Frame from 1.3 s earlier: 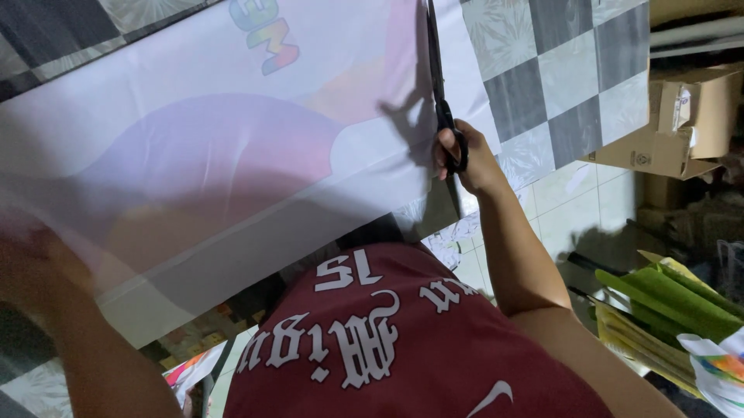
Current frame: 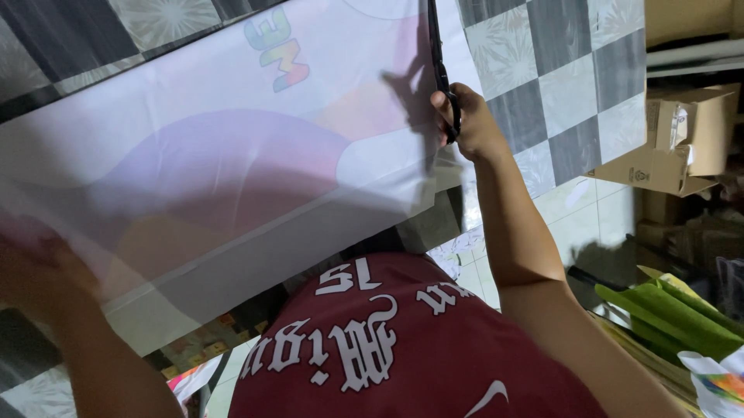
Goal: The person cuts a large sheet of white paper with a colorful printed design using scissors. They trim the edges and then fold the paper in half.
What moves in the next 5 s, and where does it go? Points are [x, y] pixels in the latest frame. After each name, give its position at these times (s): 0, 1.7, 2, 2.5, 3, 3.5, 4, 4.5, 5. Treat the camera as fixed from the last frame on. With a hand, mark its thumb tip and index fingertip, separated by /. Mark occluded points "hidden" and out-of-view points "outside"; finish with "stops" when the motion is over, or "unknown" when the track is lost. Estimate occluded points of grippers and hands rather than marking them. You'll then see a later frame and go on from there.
black scissors: [442, 75] [560, 249] [486, 195] [452, 89] [434, 60] [426, 56] [430, 50] [424, 57] [411, 72]
large white sheet with colorful print: [238, 163] hidden [172, 206] [217, 196] [234, 211] stops
right hand: [431, 89]/[447, 105] [531, 263]/[548, 259] [481, 211]/[484, 195] [481, 111]/[486, 107] [478, 70]/[472, 68] [472, 65]/[467, 64] [474, 63]/[474, 55] [472, 70]/[477, 61] [449, 87]/[448, 87]

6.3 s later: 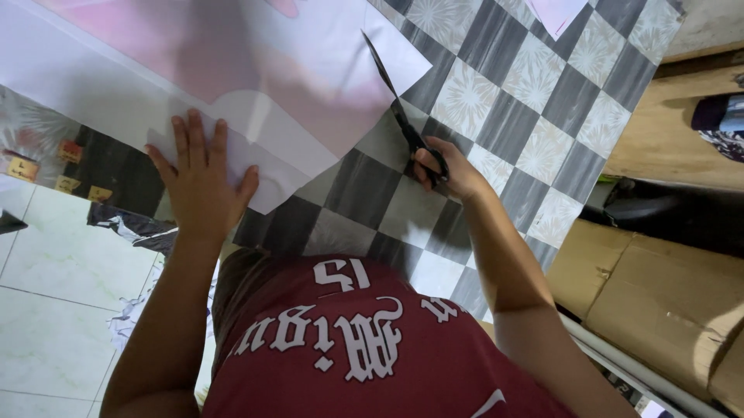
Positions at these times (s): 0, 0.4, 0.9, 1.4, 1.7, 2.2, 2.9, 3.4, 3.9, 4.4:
black scissors: [407, 125] [401, 125] [395, 127] [380, 111] [375, 109] [365, 109] [351, 94] [345, 96] [344, 73] [393, 84]
large white sheet with colorful print: [203, 72] [193, 67] [191, 63] [171, 60] [161, 53] [133, 39] outside outside stops
left hand: [253, 165]/[220, 121] [253, 165]/[220, 122] [250, 165]/[218, 121] [248, 166]/[214, 122] [247, 165]/[213, 122] [241, 167]/[205, 119] outside outside outside outside
right hand: [414, 151]/[418, 161] [405, 149]/[408, 161] [395, 155]/[406, 169] [381, 136]/[380, 152] [374, 134]/[375, 151] [366, 132]/[362, 150] [347, 117]/[354, 142] [334, 117]/[345, 140] [338, 94]/[342, 120] [364, 110]/[385, 121]

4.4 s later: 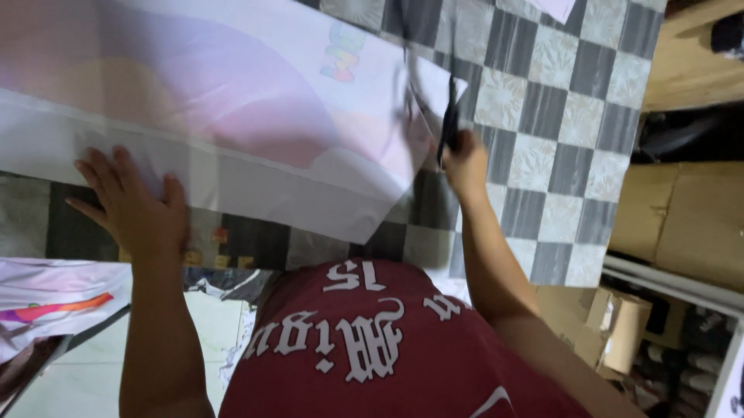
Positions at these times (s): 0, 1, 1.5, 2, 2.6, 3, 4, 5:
black scissors: [450, 110] [594, 326] [560, 205] [484, 215] [467, 209] [465, 208] [453, 207] [432, 199]
large white sheet with colorful print: [209, 114] [254, 107] [320, 150] [350, 164] [358, 171] [359, 172] stops
left hand: [167, 179]/[116, 149] [420, 142]/[415, 112] [442, 179]/[444, 161] [395, 207]/[392, 201] [395, 207]/[393, 203] [396, 206]/[393, 202] [395, 207]/[393, 203] [395, 207]/[394, 209]
right hand: [431, 139]/[448, 141] [555, 335]/[574, 342] [563, 215]/[554, 200] [506, 234]/[508, 233] [486, 226]/[488, 225] [484, 227]/[489, 227] [469, 224]/[475, 225] [447, 220]/[458, 221]

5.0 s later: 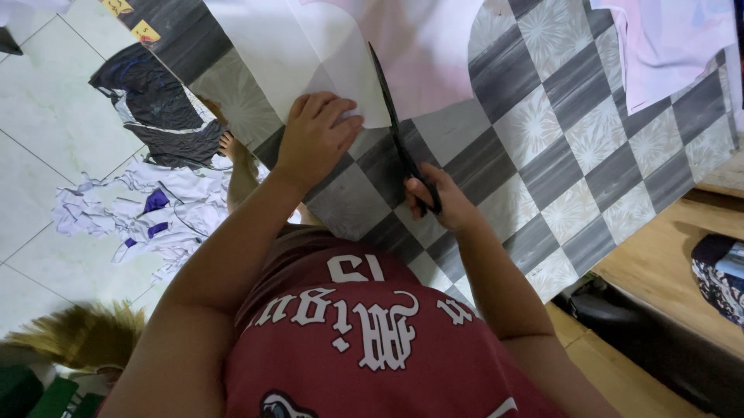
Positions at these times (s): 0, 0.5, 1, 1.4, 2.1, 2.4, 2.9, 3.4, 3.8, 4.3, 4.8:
black scissors: [402, 145] [399, 143] [392, 118] [393, 117] [394, 78] [401, 69] [415, 54] [425, 35] [430, 21] [417, 7] outside
large white sheet with colorful print: [355, 52] [354, 51] [353, 50] [354, 49] [351, 39] [347, 37] [351, 34] [351, 27] [350, 21] [348, 11] [352, 8]
right hand: [400, 176]/[409, 190] [400, 174]/[407, 189] [393, 145]/[397, 164] [395, 150]/[401, 165] [409, 107]/[405, 121] [416, 104]/[431, 117] [442, 94]/[453, 90] [468, 68]/[464, 65] [491, 38]/[483, 45] [468, 38]/[464, 29] [473, 24]/[473, 8]

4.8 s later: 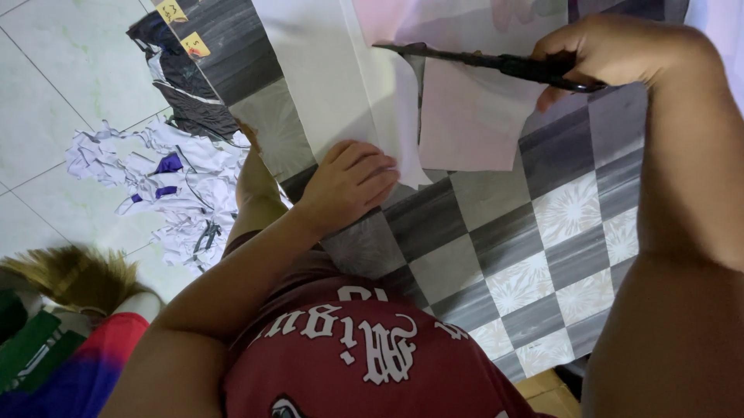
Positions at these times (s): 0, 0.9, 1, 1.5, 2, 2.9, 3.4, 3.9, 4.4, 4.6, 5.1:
black scissors: [494, 63] [487, 43] [488, 39] [468, 38] [451, 41] [393, 38] [381, 73] [415, 184] [506, 193] [491, 198] [398, 193]
large white sheet with colorful print: [418, 64] [419, 57] [419, 57] [418, 56] [421, 46] [424, 44] [431, 27] [431, 27] [431, 27] [424, 25] [420, 25]
curved white offcut: hidden hidden hidden hidden hidden [348, 114] [338, 144] hidden hidden hidden hidden
left hand: [395, 179]/[397, 173] [394, 178]/[396, 173] [393, 178]/[396, 172] [396, 181]/[398, 172] [390, 180]/[392, 176] [387, 185]/[390, 178] [353, 203]/[346, 210] [234, 182]/[227, 183] [412, 197]/[419, 169] [421, 217]/[431, 190] [342, 67]/[336, 49]
right hand: [543, 109]/[547, 90] [536, 85]/[534, 59] [537, 81]/[534, 55] [518, 78]/[524, 54] [500, 87]/[511, 63] [441, 82]/[457, 42] [402, 127]/[425, 98] [412, 222]/[428, 227] [469, 240]/[475, 230] [462, 246]/[469, 239] [395, 231]/[403, 241]

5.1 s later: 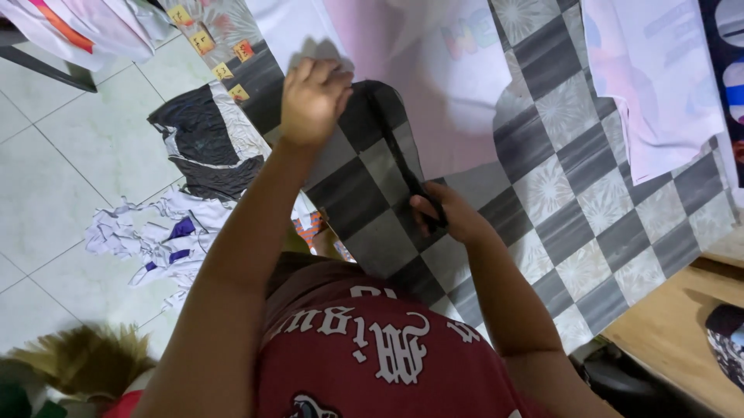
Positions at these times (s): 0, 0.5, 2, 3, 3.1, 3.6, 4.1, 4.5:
black scissors: [407, 172] [393, 150] [374, 115] [363, 85] [361, 82] [349, 58] [343, 42] [333, 17]
large white sheet with colorful print: [401, 58] [398, 55] [391, 48] [381, 35] [380, 30] outside outside outside
left hand: [350, 90]/[347, 76] [349, 76]/[347, 83] [347, 77]/[344, 76] [348, 72]/[343, 73] [348, 71]/[344, 73] [339, 65]/[335, 69] stops
right hand: [410, 199]/[417, 214] [396, 175]/[401, 190] [376, 141]/[381, 159] [361, 105]/[377, 132] [361, 106]/[377, 130] [343, 82]/[362, 108] [344, 77]/[365, 98] [332, 42]/[347, 70]

